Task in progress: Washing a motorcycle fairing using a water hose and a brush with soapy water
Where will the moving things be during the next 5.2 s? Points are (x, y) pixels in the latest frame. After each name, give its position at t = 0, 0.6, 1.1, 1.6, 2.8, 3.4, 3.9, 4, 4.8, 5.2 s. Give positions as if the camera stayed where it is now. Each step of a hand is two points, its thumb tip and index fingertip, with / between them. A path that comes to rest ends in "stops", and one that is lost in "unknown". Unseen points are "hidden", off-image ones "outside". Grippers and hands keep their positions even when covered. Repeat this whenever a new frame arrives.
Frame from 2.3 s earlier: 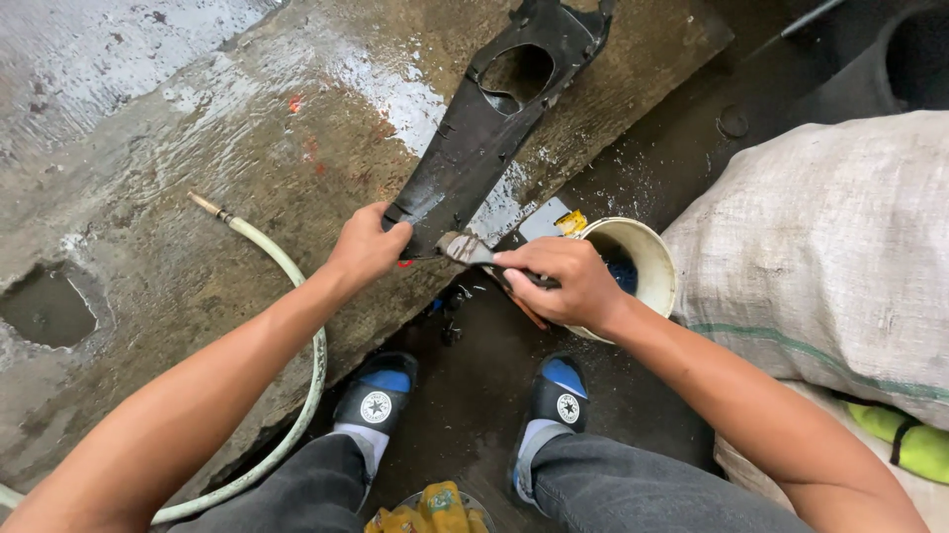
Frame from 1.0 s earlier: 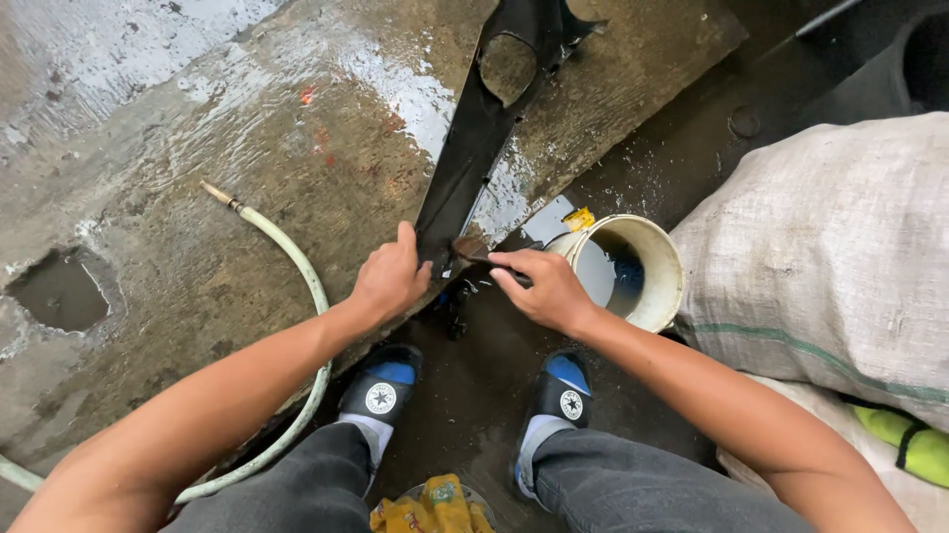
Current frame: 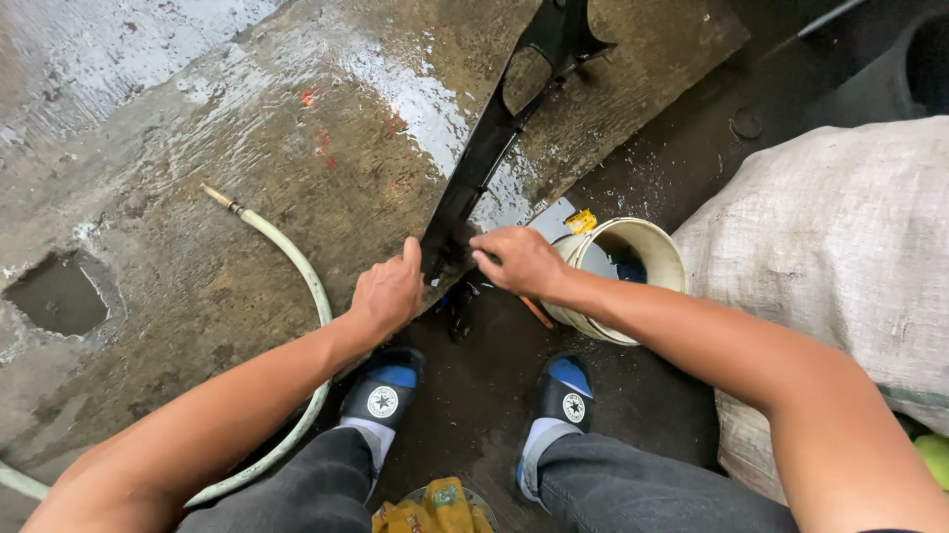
black plastic motorcycle fairing: (497, 129) (497, 132) (485, 137) (485, 141) (517, 151) (522, 150) (526, 153) (525, 154) (493, 150) (490, 151)
dark-handled brush: (477, 249) (475, 247) (516, 205) (658, 244) (548, 176) (551, 172) (546, 176) (552, 171) (521, 177) (513, 189)
left hand: (413, 279)/(405, 245) (414, 279)/(405, 245) (418, 283)/(395, 247) (432, 296)/(408, 265) (408, 281)/(397, 262) (409, 288)/(405, 268) (409, 289)/(405, 270) (408, 289)/(405, 270) (403, 279)/(388, 252) (403, 279)/(387, 254)
right hand: (477, 253)/(473, 245) (479, 249)/(474, 241) (521, 215)/(517, 210) (677, 247)/(658, 243) (553, 192)/(553, 174) (555, 188)/(552, 172) (552, 187)/(546, 173) (554, 184)/(549, 170) (527, 196)/(524, 177) (520, 206)/(514, 188)

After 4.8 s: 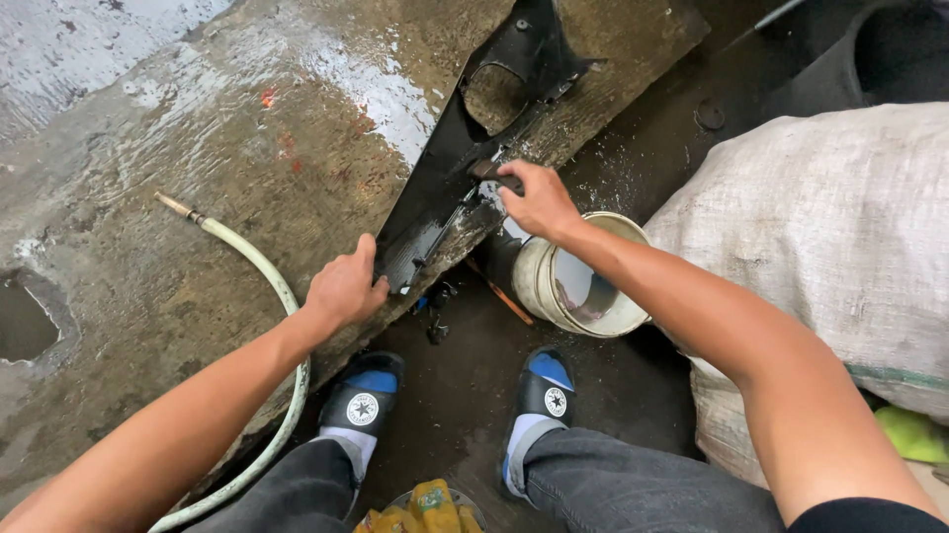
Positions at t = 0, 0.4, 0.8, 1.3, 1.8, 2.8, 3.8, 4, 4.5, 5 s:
dark-handled brush: (495, 175) (488, 188) (500, 174) (491, 181) (499, 150) (470, 233) (483, 221) (479, 221) (448, 287) (461, 255)
left hand: (381, 283)/(363, 257) (380, 283)/(363, 259) (382, 283)/(364, 262) (387, 284)/(367, 261) (404, 291)/(378, 277) (424, 302)/(399, 285) (421, 294)/(400, 280) (417, 296)/(398, 282) (411, 296)/(397, 275) (406, 294)/(388, 275)
right hand: (502, 194)/(498, 175) (495, 204)/(488, 186) (504, 190)/(500, 172) (499, 194)/(494, 176) (505, 171)/(500, 154) (484, 253)/(471, 236) (492, 236)/(483, 214) (490, 235)/(475, 224) (453, 308)/(448, 290) (467, 266)/(461, 257)

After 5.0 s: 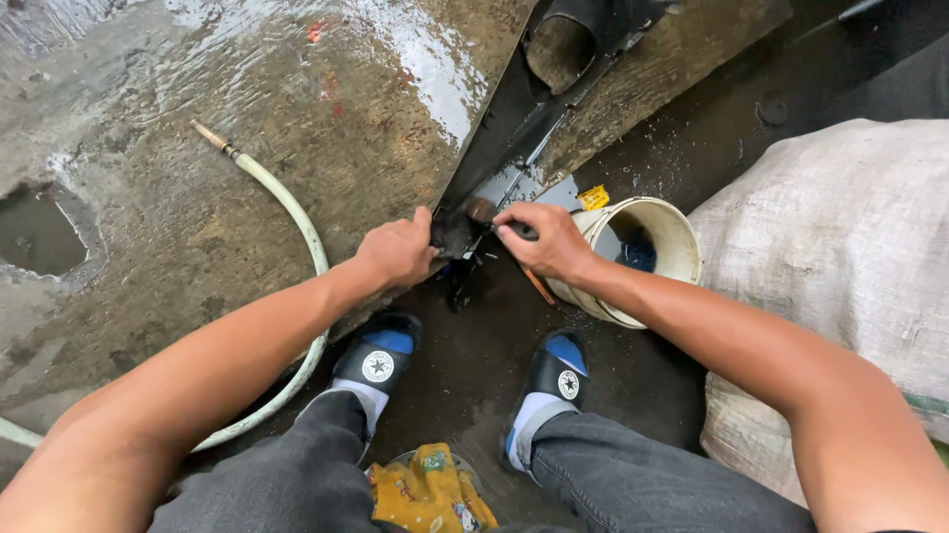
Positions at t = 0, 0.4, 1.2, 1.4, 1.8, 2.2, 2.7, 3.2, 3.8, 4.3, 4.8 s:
black plastic motorcycle fairing: (529, 113) (519, 105) (522, 100) (521, 101) (520, 98) (522, 96) (523, 103) (524, 103) (519, 104) (513, 99) (513, 99)
dark-handled brush: (498, 219) (480, 239) (493, 221) (485, 233) (484, 230) (471, 237) (480, 210) (478, 222) (474, 218) (509, 177) (516, 175)
right hand: (503, 231)/(498, 221) (484, 249)/(477, 241) (496, 240)/(488, 230) (493, 246)/(486, 234) (496, 242)/(485, 234) (488, 240)/(475, 234) (492, 220)/(480, 217) (491, 224)/(477, 220) (489, 223)/(477, 215) (514, 186)/(504, 179) (520, 188)/(512, 176)

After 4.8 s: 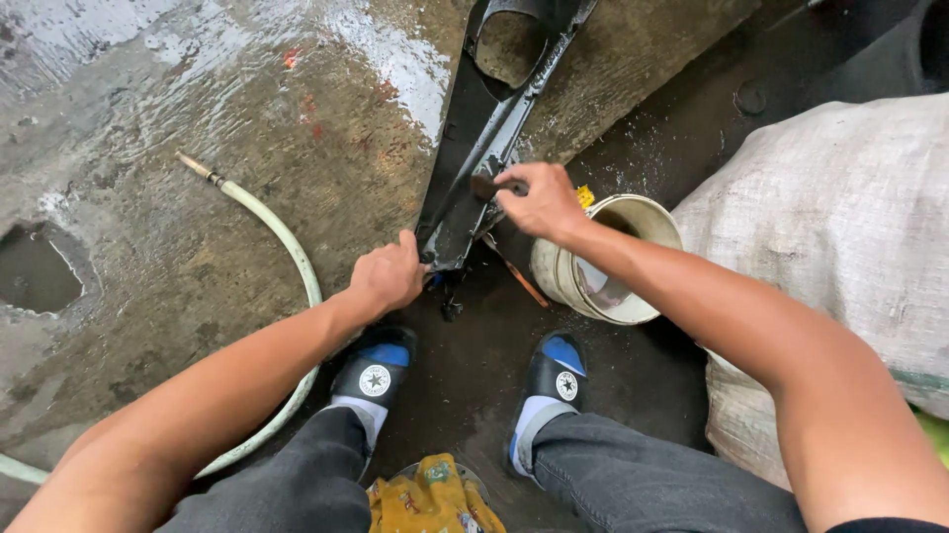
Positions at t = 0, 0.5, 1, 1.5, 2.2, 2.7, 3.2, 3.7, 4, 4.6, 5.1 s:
black plastic motorcycle fairing: (489, 113) (485, 106) (484, 106) (486, 104) (420, 55) (309, 47) (367, 51) (357, 54) (364, 58) (411, 59) (417, 62)
dark-handled brush: (497, 187) (470, 230) (459, 249) (472, 239) (482, 216) (499, 195) (486, 203) (483, 213) (482, 212) (495, 212) (492, 206)
left hand: (421, 270)/(402, 254) (422, 268)/(401, 253) (423, 267)/(400, 251) (432, 259)/(399, 248) (416, 159)/(410, 144) (387, 154)/(367, 130) (402, 154)/(385, 123) (397, 154)/(374, 118) (401, 155)/(377, 119) (430, 162)/(409, 115) (434, 167)/(420, 122)
right hand: (501, 199)/(494, 188) (476, 237)/(470, 227) (471, 252)/(461, 247) (481, 245)/(473, 239) (488, 225)/(478, 218) (511, 214)/(496, 196) (491, 219)/(481, 201) (491, 227)/(481, 213) (492, 226)/(480, 211) (496, 217)/(487, 205) (495, 214)/(487, 199)

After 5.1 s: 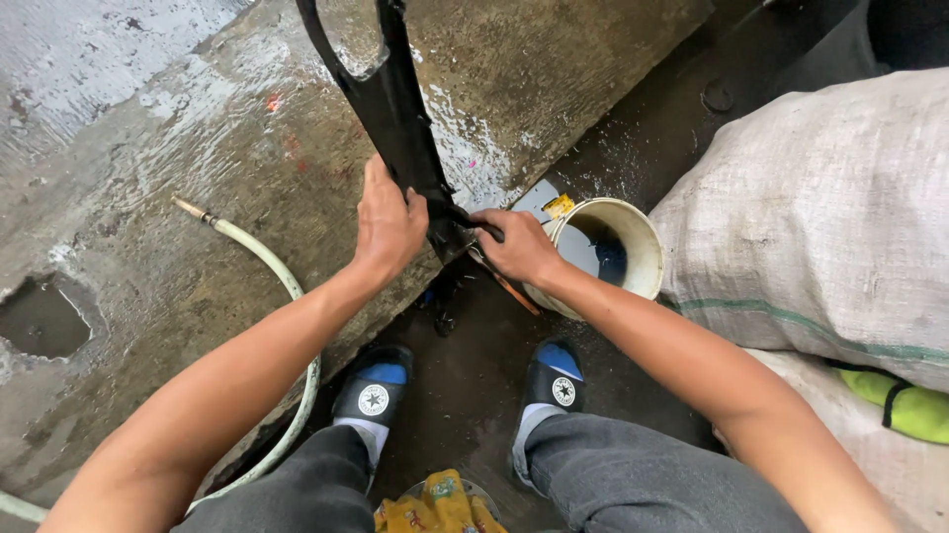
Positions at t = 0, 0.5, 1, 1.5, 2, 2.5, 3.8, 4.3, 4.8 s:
black plastic motorcycle fairing: (389, 98) (415, 98) (381, 89) (325, 101) (339, 103) (337, 104) (309, 120) (297, 116) (291, 116)
dark-handled brush: (474, 224) (472, 187) (461, 186) (462, 222) (453, 237) (455, 235) (450, 266) (463, 229) (463, 231)
left hand: (413, 192)/(397, 152) (425, 200)/(412, 155) (406, 188)/(386, 144) (371, 184)/(339, 147) (382, 185)/(355, 152) (380, 188)/(355, 155) (369, 193)/(335, 167) (357, 185)/(328, 166) (356, 186)/(329, 168)
right hand: (477, 231)/(469, 217) (476, 186)/(472, 187) (464, 197)/(453, 186) (469, 233)/(454, 221) (456, 240)/(447, 236) (453, 238)/(445, 232) (466, 286)/(453, 274) (474, 253)/(462, 243) (478, 255)/(466, 245)

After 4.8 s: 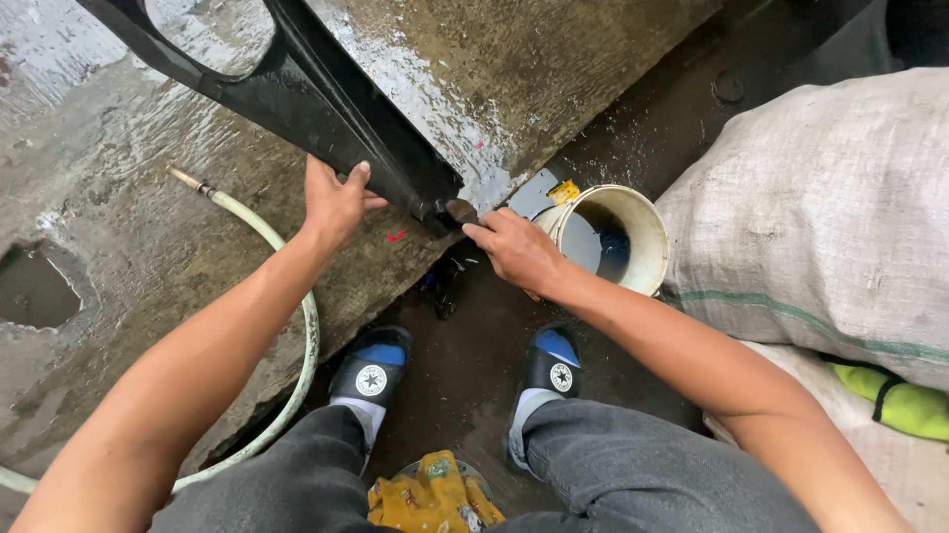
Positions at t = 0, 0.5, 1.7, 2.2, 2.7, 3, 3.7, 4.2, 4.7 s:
black plastic motorcycle fairing: (294, 90) (309, 91) (334, 82) (309, 87) (290, 90) (286, 95) (301, 87) (356, 82) (359, 77)
dark-handled brush: (467, 216) (473, 228) (458, 218) (464, 232) (462, 219) (471, 201) (464, 215) (469, 215) (480, 199)
left hand: (359, 167)/(331, 146) (368, 167)/(341, 140) (376, 163)/(355, 139) (366, 162)/(337, 138) (347, 160)/(318, 142) (348, 164)/(320, 145) (365, 163)/(336, 138) (392, 169)/(374, 134) (391, 166)/(370, 128)
right hand: (481, 242)/(469, 231) (481, 237)/(470, 224) (459, 223)/(451, 217) (465, 252)/(452, 242) (478, 232)/(464, 227) (481, 216)/(469, 206) (470, 225)/(460, 211) (469, 217)/(460, 204) (486, 208)/(474, 195)

